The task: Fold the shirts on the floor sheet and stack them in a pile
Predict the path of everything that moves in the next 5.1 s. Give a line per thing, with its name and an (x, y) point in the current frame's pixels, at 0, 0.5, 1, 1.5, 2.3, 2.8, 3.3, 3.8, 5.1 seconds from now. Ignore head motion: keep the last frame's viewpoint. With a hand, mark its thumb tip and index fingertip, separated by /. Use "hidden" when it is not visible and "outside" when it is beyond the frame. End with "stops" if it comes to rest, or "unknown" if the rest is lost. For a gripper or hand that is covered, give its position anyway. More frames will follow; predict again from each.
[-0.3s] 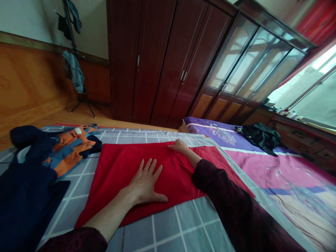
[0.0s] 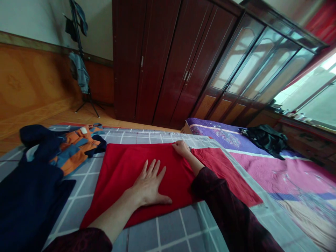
right hand: (172, 146)/(174, 145) (175, 144)/(176, 144) (166, 160)/(171, 148) (166, 157)/(168, 147) (154, 162)/(158, 148) (158, 163)/(162, 150) (167, 156)/(173, 146) (177, 168)/(184, 156) (163, 167)/(168, 154)

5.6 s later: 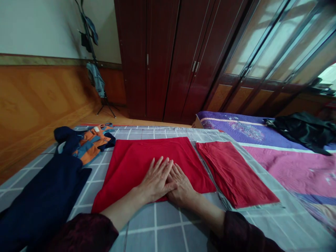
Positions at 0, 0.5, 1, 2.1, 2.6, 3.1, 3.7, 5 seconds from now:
bright red shirt: (154, 169) (154, 169) (154, 169) (154, 169) (158, 169) (137, 170) (136, 169) (137, 168)
left hand: (178, 186)/(174, 163) (123, 193)/(120, 169) (138, 172)/(136, 154) (121, 174)/(122, 160) (105, 162)/(109, 155) (101, 161)/(106, 155) (104, 164)/(108, 157) (127, 146)/(126, 143)
right hand: (163, 187)/(161, 168) (180, 186)/(183, 166) (184, 184)/(187, 166) (195, 162)/(200, 163) (185, 163)/(186, 162) (127, 160)/(125, 155) (113, 184)/(110, 168) (125, 186)/(119, 184)

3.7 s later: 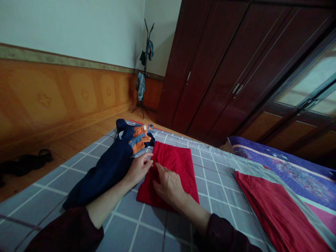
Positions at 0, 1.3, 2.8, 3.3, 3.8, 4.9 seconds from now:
bright red shirt: (170, 175) (172, 174) (168, 174) (170, 174) (172, 182) (172, 182)
left hand: (153, 160)/(154, 156) (169, 150)/(168, 148) (155, 155)/(159, 145) (156, 181)/(152, 167) (180, 202)/(183, 195) (200, 221)/(210, 208)
right hand: (158, 181)/(155, 166) (175, 189)/(168, 184) (163, 202)/(157, 201) unknown

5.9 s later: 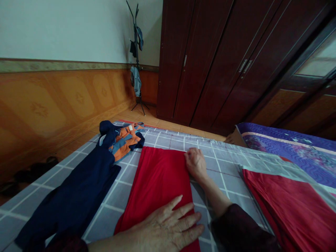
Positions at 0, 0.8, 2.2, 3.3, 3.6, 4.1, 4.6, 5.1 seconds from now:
left hand: (187, 250)/(203, 230) (156, 178)/(153, 160) (173, 153)/(175, 154) (173, 134)/(173, 137) (178, 128)/(174, 114) (159, 153)/(157, 142) (147, 199)/(149, 176) (137, 229)/(139, 197)
right hand: (186, 154)/(184, 157) (161, 234)/(174, 189) (162, 251)/(164, 199) (163, 250)/(164, 200) (162, 249)/(163, 200) (162, 243)/(163, 199) (159, 242)/(163, 197) (159, 242)/(166, 196)

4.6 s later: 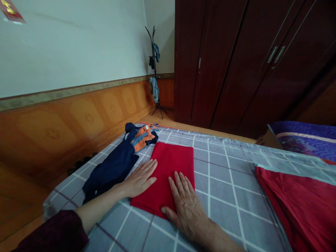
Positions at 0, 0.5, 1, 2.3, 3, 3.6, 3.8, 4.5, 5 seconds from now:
left hand: (156, 178)/(159, 163) (148, 197)/(150, 175) (170, 162)/(173, 154) (168, 142)/(169, 144) unknown
right hand: (163, 208)/(169, 179) (163, 209)/(171, 179) (164, 210)/(171, 179) (164, 209)/(170, 178) (165, 209)/(169, 178) (166, 210)/(169, 179) (167, 209)/(171, 178) (173, 212)/(180, 179) (155, 191)/(158, 167)

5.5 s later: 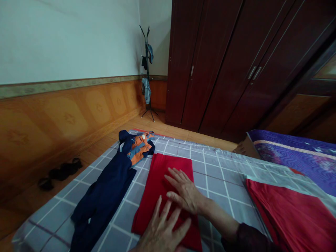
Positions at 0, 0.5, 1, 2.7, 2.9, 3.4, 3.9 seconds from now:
bright red shirt: (169, 196) (169, 196) (169, 196) (167, 188) (172, 186) (219, 234) outside
left hand: (179, 243)/(190, 219) (183, 235)/(198, 230) (185, 242)/(199, 227) (169, 159)/(167, 158) (172, 160)/(167, 159) (206, 194)/(200, 188) (311, 192)/(296, 181)
right hand: (168, 192)/(166, 174) (156, 186)/(151, 172) (148, 192)/(146, 171) (196, 239)/(193, 233) (203, 242)/(196, 228) outside unknown

